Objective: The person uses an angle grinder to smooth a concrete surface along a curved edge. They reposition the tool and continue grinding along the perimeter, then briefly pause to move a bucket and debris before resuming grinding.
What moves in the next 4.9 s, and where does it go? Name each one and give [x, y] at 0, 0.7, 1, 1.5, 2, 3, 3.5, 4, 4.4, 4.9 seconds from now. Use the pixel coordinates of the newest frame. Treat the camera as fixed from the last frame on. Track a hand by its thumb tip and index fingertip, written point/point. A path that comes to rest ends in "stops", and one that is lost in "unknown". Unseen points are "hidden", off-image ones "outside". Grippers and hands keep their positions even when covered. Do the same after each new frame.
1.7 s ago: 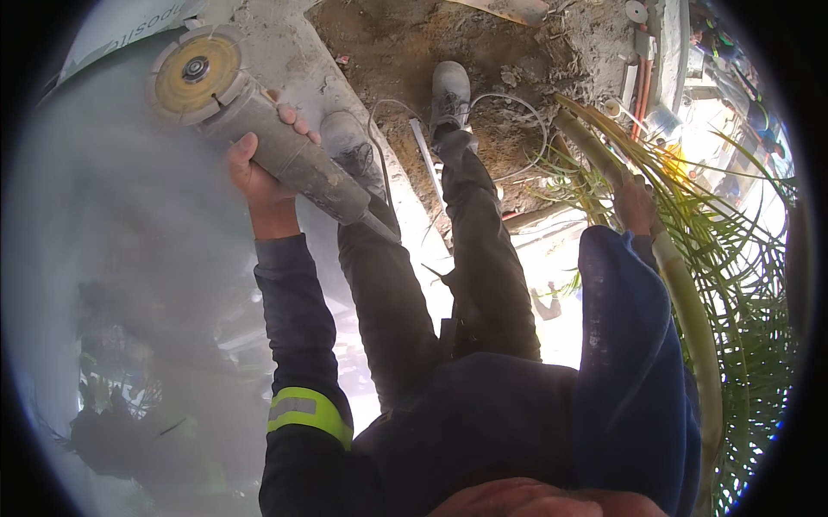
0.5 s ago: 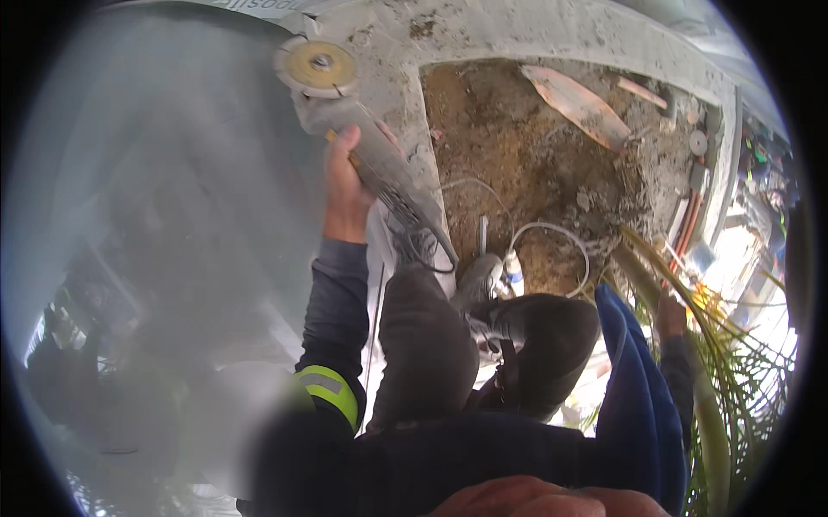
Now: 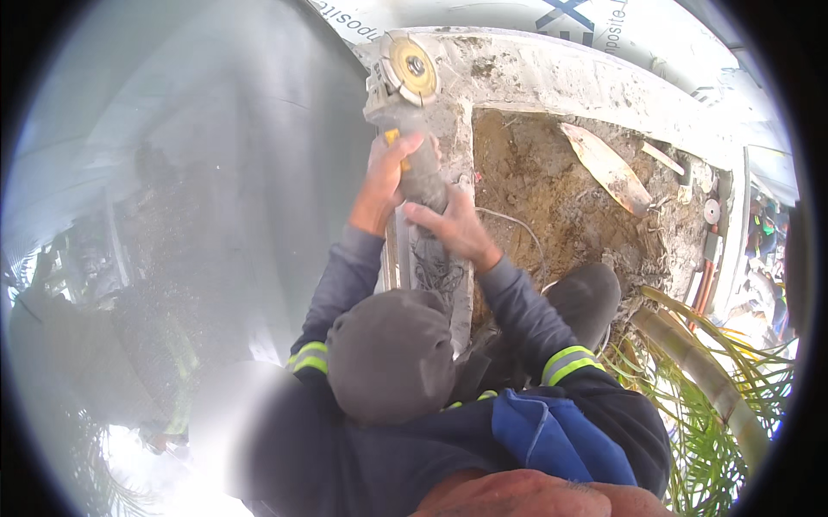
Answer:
grey angle grinder with yellow disc: [409, 132] [420, 188] [426, 182] [373, 105] [347, 71] stops
left hand: [412, 136]/[428, 138] [387, 163]/[429, 157] [385, 154]/[424, 150] [387, 135]/[387, 126] [353, 89]/[358, 94] [353, 83]/[358, 90] stops
right hand: [411, 216]/[420, 185] [432, 254]/[441, 227] [427, 252]/[434, 229] [365, 167]/[378, 144] [335, 119]/[350, 110] [332, 115]/[352, 109] [332, 115]/[351, 110] [331, 115]/[348, 110] [331, 114]/[345, 109] [330, 114]/[339, 110]

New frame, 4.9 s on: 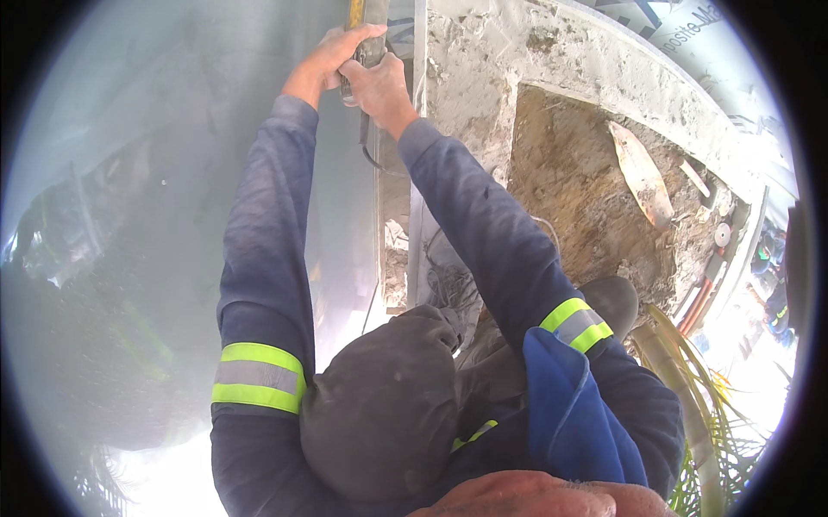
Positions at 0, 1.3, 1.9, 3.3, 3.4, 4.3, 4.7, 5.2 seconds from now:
grey angle grinder with yellow disc: [370, 19] [369, 21] [365, 22] [368, 25] [369, 25] [368, 36] [370, 35] [372, 27]
left hand: [381, 29]/[376, 41] [382, 33]/[374, 46] [382, 34]/[372, 47] [380, 37]/[375, 50] [382, 36]/[376, 50] [380, 47]/[377, 60] [381, 48]/[376, 60] [383, 37]/[376, 50]
right hand: [341, 70]/[352, 64] [340, 68]/[352, 68] [340, 67]/[344, 74] [339, 71]/[356, 72] [339, 71]/[357, 71] [338, 84]/[359, 83] [341, 85]/[361, 83] [341, 72]/[359, 69]

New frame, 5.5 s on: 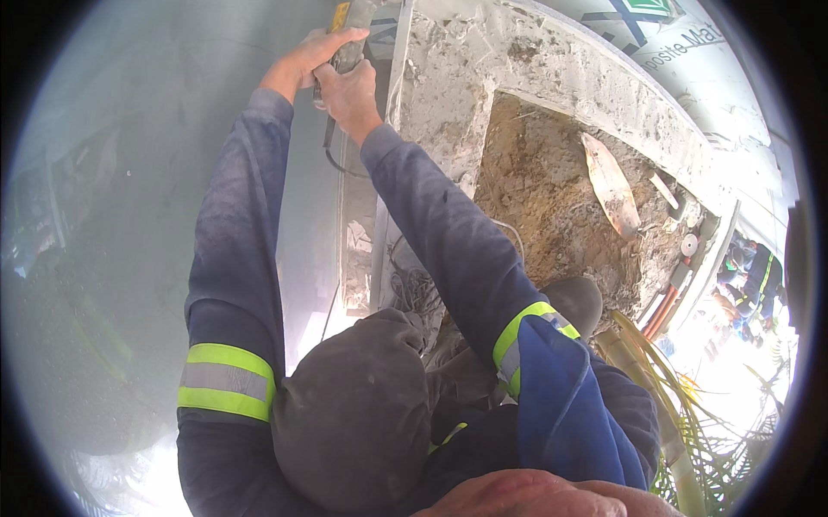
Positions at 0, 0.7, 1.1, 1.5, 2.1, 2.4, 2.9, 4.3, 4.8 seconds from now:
grey angle grinder with yellow disc: [353, 21] [350, 31] [350, 39] [350, 42] [357, 28] [359, 23] [354, 41] [417, 102] [468, 90]
left hand: [367, 32]/[357, 44] [360, 41]/[351, 52] [358, 52]/[350, 62] [360, 54]/[353, 65] [368, 39]/[357, 53] [372, 33]/[360, 49] [364, 54]/[354, 64] [418, 123]/[436, 131] [454, 173]/[446, 166]
right hand: [315, 67]/[332, 65] [315, 76]/[335, 74] [312, 91]/[332, 90] [313, 94]/[333, 94] [321, 77]/[337, 77] [322, 72]/[337, 70] [318, 90]/[331, 92] [403, 202]/[429, 160] [448, 145]/[476, 139]

